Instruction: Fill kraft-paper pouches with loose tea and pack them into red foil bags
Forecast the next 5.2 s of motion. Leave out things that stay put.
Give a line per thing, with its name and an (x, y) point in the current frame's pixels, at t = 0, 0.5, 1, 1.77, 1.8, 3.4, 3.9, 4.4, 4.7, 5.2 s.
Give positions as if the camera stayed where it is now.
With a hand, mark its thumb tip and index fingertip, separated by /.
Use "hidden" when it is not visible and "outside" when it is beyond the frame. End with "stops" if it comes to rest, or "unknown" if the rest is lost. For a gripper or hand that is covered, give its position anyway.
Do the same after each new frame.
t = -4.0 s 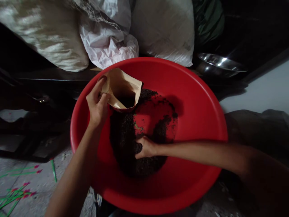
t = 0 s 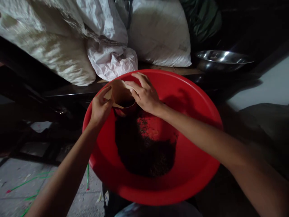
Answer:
red and gold pouch with kraft-paper lining: (124, 98) (123, 106) (148, 96) (146, 99) (145, 99) hidden (147, 108) (149, 108) (150, 107) (147, 106)
dark loose tea leaves: (144, 152) (144, 152) (144, 152) (143, 149) (143, 149) (150, 94) (148, 98) (149, 101) (149, 101) (155, 150)
left hand: (114, 100)/(112, 87) (114, 117)/(115, 118) unknown
right hand: (131, 89)/(125, 85) (141, 96)/(136, 98) (162, 84)/(160, 79) (155, 92)/(157, 101) (155, 92)/(156, 100) unknown

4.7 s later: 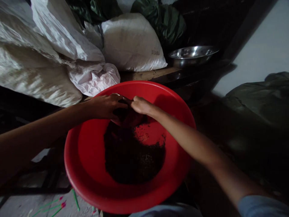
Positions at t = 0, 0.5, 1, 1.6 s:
dark loose tea leaves: (121, 111) (133, 155) stops
left hand: (119, 117)/(129, 109) (123, 110)/(127, 110) (124, 117)/(121, 122) (138, 149)/(144, 147)

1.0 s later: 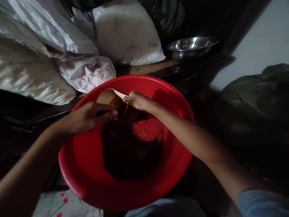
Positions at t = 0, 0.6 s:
left hand: (120, 114)/(117, 119) (136, 147)/(142, 144)

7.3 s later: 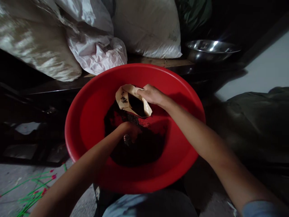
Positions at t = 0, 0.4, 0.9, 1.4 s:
red and gold pouch with kraft-paper lining: (133, 102) (131, 104) (131, 102) (140, 108)
dark loose tea leaves: hidden (144, 134) (150, 125) (131, 104)

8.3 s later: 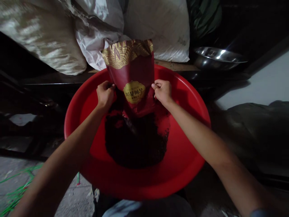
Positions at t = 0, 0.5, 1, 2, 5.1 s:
red and gold pouch with kraft-paper lining: (132, 78) (135, 87) (131, 74) (136, 75) (130, 99)
right hand: (152, 84)/(152, 87) (147, 108)/(149, 109) (148, 97)/(149, 97) (136, 114)/(138, 108) (146, 124)/(147, 125)

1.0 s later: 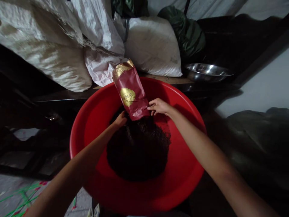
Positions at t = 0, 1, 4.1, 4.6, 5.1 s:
red and gold pouch with kraft-paper lining: (131, 90) (135, 92) (131, 113) (130, 112) (127, 112)
right hand: (147, 109)/(148, 110) (137, 125)/(138, 120) (146, 135)/(147, 136) (157, 106)/(150, 103) (132, 154)/(133, 155)

